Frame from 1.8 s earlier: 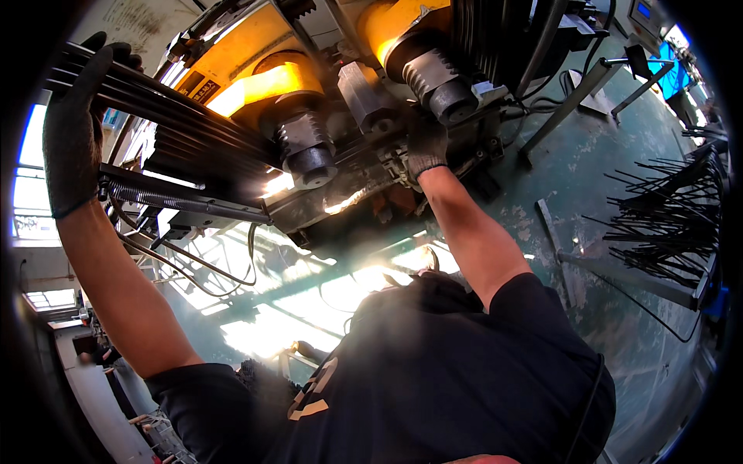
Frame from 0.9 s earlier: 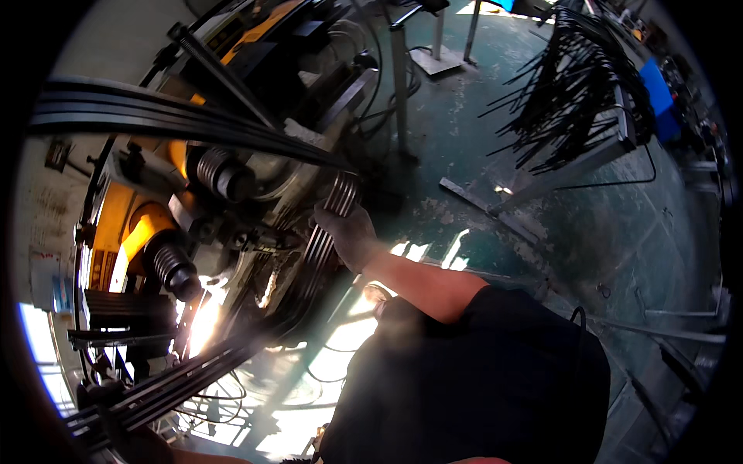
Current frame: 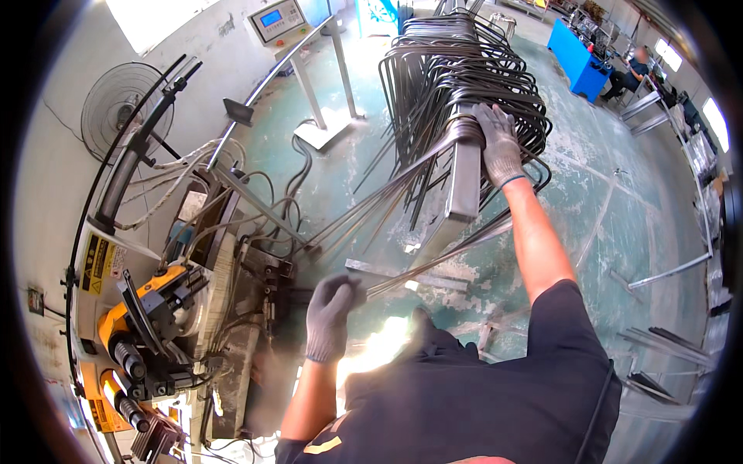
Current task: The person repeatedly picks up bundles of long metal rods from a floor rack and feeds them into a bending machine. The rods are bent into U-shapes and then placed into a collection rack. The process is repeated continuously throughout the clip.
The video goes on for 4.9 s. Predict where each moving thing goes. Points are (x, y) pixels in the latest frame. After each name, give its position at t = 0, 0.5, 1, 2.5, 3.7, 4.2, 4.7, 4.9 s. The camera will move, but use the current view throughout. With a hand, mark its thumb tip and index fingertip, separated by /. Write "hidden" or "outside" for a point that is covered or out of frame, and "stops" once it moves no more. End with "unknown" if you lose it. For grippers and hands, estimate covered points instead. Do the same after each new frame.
bundle of black metal rods: (467, 128) (464, 69) (455, 33) hidden hidden hidden hidden hidden
left hand: (346, 288)/(347, 276) (471, 195)/(450, 177) (466, 188)/(443, 189) outside outside outside stops
right hand: (490, 135)/(478, 107) (478, 64)/(466, 49) (471, 31)/(472, 23) (301, 400)/(298, 391) outside outside outside outside

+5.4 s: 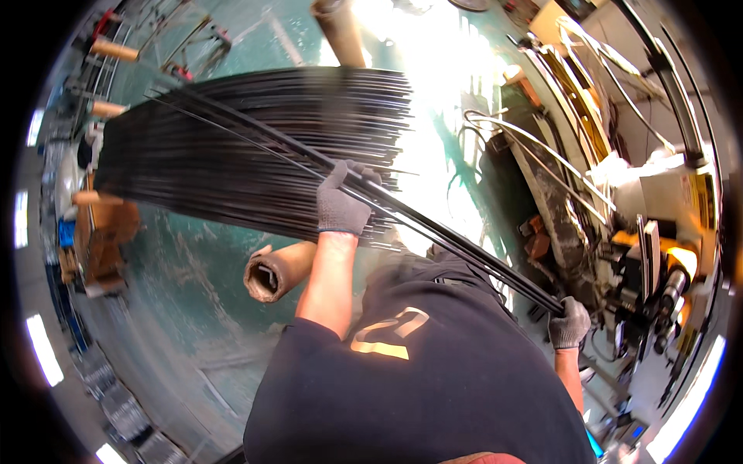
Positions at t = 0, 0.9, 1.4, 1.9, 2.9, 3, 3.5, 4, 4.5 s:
bundle of black metal rods: (358, 186) (635, 270) (655, 270) (653, 264) (664, 262) (665, 261) (672, 255) (656, 185) (651, 168)
left hand: (341, 163)/(351, 166) (650, 188)/(655, 185) (623, 127)/(626, 135) (641, 187)/(640, 190) (629, 136)/(632, 140) (627, 149)/(626, 145) (648, 198)/(643, 196) (546, 22)/(556, 30) (548, 7)/(552, 16)
right hand: (556, 300)/(565, 307) (623, 336)/(621, 330) (652, 336)/(653, 328) (649, 321)/(644, 314) (612, 336)/(611, 327) (603, 338)/(602, 329) (599, 310)/(598, 311) (568, 316)/(559, 314) (546, 312)/(537, 311)

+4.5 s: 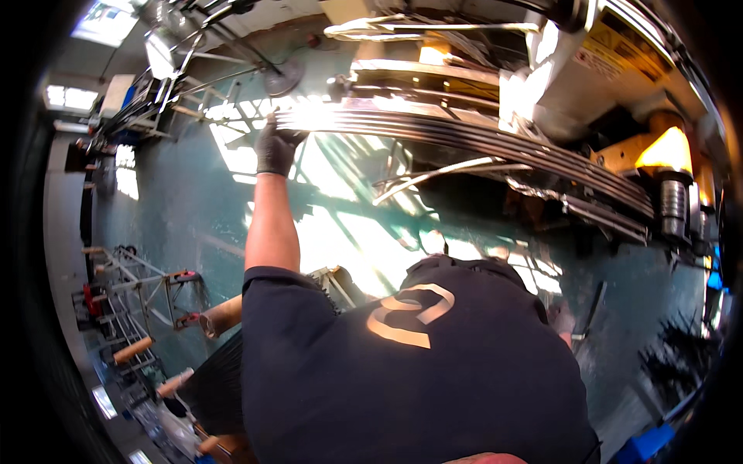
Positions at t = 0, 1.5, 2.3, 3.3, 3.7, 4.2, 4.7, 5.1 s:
bundle of black metal rods: (517, 148) (509, 137) (597, 167) (722, 274) (722, 274) (708, 299) (697, 270) (681, 244)
left hand: (268, 114)/(285, 105) (229, 124)/(248, 115) (246, 117)/(263, 106) (513, 273)/(512, 271) (634, 292)/(642, 284) unknown
right hand: (563, 298)/(554, 305) (545, 298)/(546, 304) (552, 278)/(549, 287) (566, 305)/(566, 306) (639, 254)/(638, 248) (686, 224)/(683, 215) (649, 206)/(657, 195) (638, 173)/(640, 165)

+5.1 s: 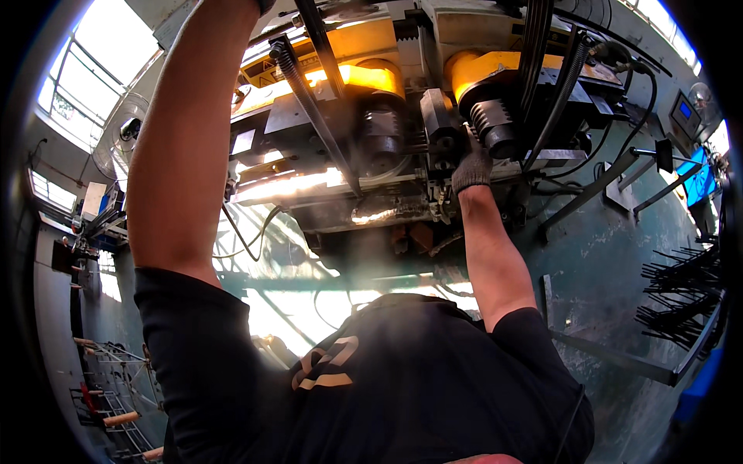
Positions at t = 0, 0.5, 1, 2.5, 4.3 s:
bundle of black metal rods: (406, 151) (416, 153) (425, 150) (648, 414) hidden
left hand: outside outside outside (464, 345)/(468, 345) (301, 424)/(302, 421)
right hand: (462, 140)/(465, 132) (475, 133)/(468, 131) (470, 137)/(464, 135) (637, 417)/(638, 418) (265, 382)/(250, 364)

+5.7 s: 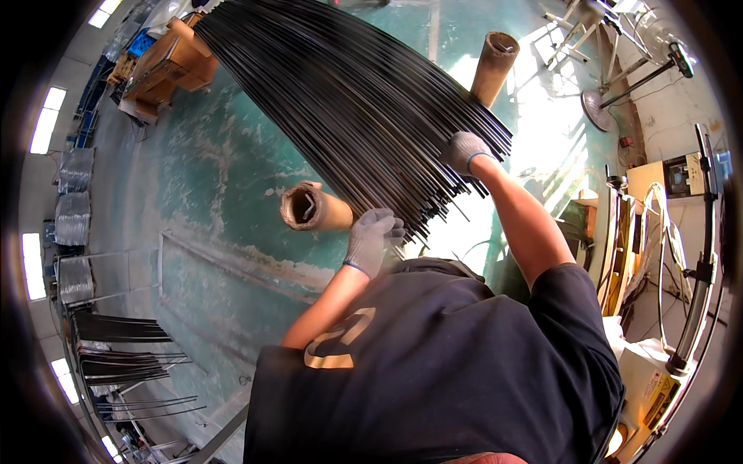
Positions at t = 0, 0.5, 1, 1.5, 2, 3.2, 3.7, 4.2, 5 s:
bundle of black metal rods: hidden (391, 126) (407, 215) (485, 329) (565, 412) (587, 408) (587, 412) (586, 385) (615, 352)
left hand: (390, 217)/(391, 213) (402, 187)/(406, 188) (405, 181)/(411, 186) (506, 249)/(512, 244) (605, 369)/(613, 363) (627, 345)/(625, 348) (634, 319)/(634, 321) (637, 308)/(637, 308) (650, 257)/(648, 271)
right hand: (444, 155)/(454, 155) (469, 209)/(480, 215) (507, 384)/(507, 393) (495, 439)/(500, 438) (523, 458)/(531, 452) (551, 463)/(551, 455) outside/(553, 456) (516, 457)/(517, 450) (501, 426)/(499, 419)

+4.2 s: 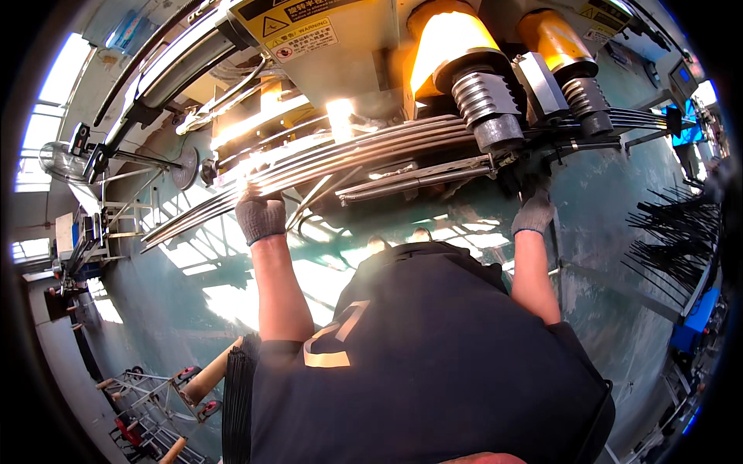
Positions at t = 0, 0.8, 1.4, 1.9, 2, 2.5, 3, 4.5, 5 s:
bundle of black metal rods: (395, 142) (312, 163) (310, 164) (386, 152) (399, 163) (399, 163) (399, 163) (425, 101) (429, 94)
left hand: (246, 178)/(251, 167) (195, 215)/(208, 195) (151, 235)/(163, 225) (149, 255)/(162, 240) (171, 265)/(184, 253) (331, 237)/(328, 230) (319, 225)/(325, 227) unknown
right hand: (547, 178)/(539, 172) (508, 211)/(498, 219) (460, 266)/(456, 279) (448, 248)/(450, 250) (451, 242)/(451, 240) (480, 214)/(481, 211) (472, 262)/(476, 262) (519, 124)/(523, 100) (506, 114)/(509, 103)

